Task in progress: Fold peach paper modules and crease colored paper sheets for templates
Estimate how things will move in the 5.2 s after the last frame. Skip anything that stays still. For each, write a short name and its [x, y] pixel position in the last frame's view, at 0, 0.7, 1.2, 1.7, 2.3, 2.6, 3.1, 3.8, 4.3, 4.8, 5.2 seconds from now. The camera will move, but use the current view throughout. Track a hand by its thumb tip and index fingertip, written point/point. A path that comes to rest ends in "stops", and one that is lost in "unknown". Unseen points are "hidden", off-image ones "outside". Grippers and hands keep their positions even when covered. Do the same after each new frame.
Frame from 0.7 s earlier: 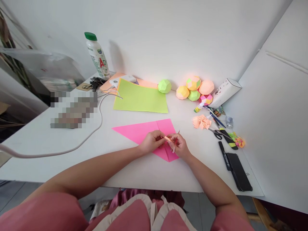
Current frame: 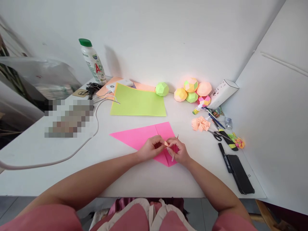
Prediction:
small peach paper piece: [166, 144] [167, 143] [168, 146] [165, 148] [169, 145] [168, 146] [161, 165] [164, 144] [160, 139] stops
pink paper sheet: [148, 139] [148, 139] [148, 139] [148, 139] [153, 139] [156, 140] [145, 157] [144, 158] [142, 153] stops
thin red pen refill: [175, 148] [177, 144] [178, 145] [177, 145] [179, 143] [178, 146] [170, 164] [173, 142] [172, 144] stops
left hand: [166, 146]/[165, 147] [167, 145]/[166, 147] [168, 145]/[167, 144] [166, 142]/[164, 143] [165, 151]/[167, 147] [161, 152]/[167, 147] [154, 168]/[155, 165] [164, 157]/[164, 146] [166, 162]/[163, 144] [167, 166]/[163, 145] [167, 166]/[164, 146]
right hand: [167, 148]/[170, 149] [169, 146]/[173, 143] [170, 147]/[173, 143] [170, 145]/[173, 145] [174, 143]/[174, 144] [175, 145]/[172, 146] [170, 163]/[163, 164] [173, 143]/[167, 144] [169, 145]/[162, 143] stops

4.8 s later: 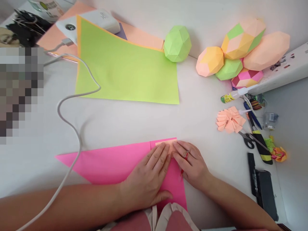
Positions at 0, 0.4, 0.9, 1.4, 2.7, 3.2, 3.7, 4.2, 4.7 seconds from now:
thin red pen refill: [185, 162] [185, 162] [185, 161] [186, 157] [190, 155] stops
right hand: [179, 159]/[170, 153] [178, 160]/[170, 152] [178, 159]/[171, 152] [179, 157]/[172, 152] [180, 150]/[178, 154] stops

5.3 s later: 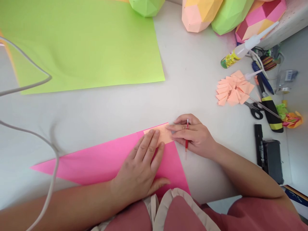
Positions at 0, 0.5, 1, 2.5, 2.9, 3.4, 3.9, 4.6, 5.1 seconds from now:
thin red pen refill: [187, 139] [187, 138] [187, 139] [164, 131] [164, 129] [164, 130] [164, 129] [164, 129] [164, 124]
left hand: [171, 177]/[162, 145] [171, 177]/[161, 145] [171, 176]/[162, 145] [175, 189]/[167, 144] [174, 187]/[167, 144] stops
right hand: [175, 135]/[170, 139] [175, 135]/[172, 140] [175, 135]/[170, 139] [144, 130]/[150, 134] [145, 130]/[152, 134] [145, 130]/[152, 135] [145, 130]/[152, 135] [145, 129]/[152, 135] [145, 124]/[154, 127]

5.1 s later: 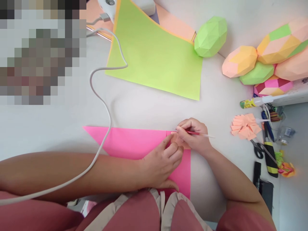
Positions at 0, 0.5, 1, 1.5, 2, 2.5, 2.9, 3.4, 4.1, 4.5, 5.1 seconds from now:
small peach paper piece: [180, 141] [182, 145] [191, 156] [182, 176] [185, 176] [187, 180] [187, 177] [188, 176] stops
pink paper sheet: [151, 155] [154, 161] [163, 151] [163, 133] stops
thin red pen refill: [193, 133] [205, 138] [205, 172] [202, 186] [209, 187] [205, 179] [205, 169] [203, 175] stops
left hand: [179, 190]/[182, 151] [180, 184]/[182, 150] [169, 164]/[172, 136] [167, 144]/[172, 123] [176, 161]/[173, 153] [177, 175]/[173, 170] stops
right hand: [178, 128]/[183, 133] [195, 130]/[187, 126] [195, 160]/[189, 154] [189, 173]/[181, 169] [190, 176]/[185, 173] [190, 172]/[186, 169] [189, 170]/[189, 161] [193, 168]/[192, 164] [192, 171]/[191, 163] stops

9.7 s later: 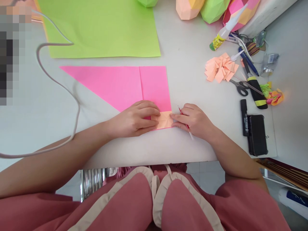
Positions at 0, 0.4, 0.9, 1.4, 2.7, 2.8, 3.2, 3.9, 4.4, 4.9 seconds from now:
thin red pen refill: [186, 123] [185, 122] [186, 122] [186, 123] [187, 123] [187, 123] [187, 123] [187, 123] [187, 123] [174, 139]
right hand: [172, 123]/[171, 118] [173, 123]/[171, 117] [173, 123]/[171, 118] [173, 123]/[171, 117] [173, 123]/[172, 116] [172, 123]/[172, 116] [173, 123]/[172, 115] [173, 123]/[171, 116] [173, 123]/[172, 115] [159, 136]/[153, 139]

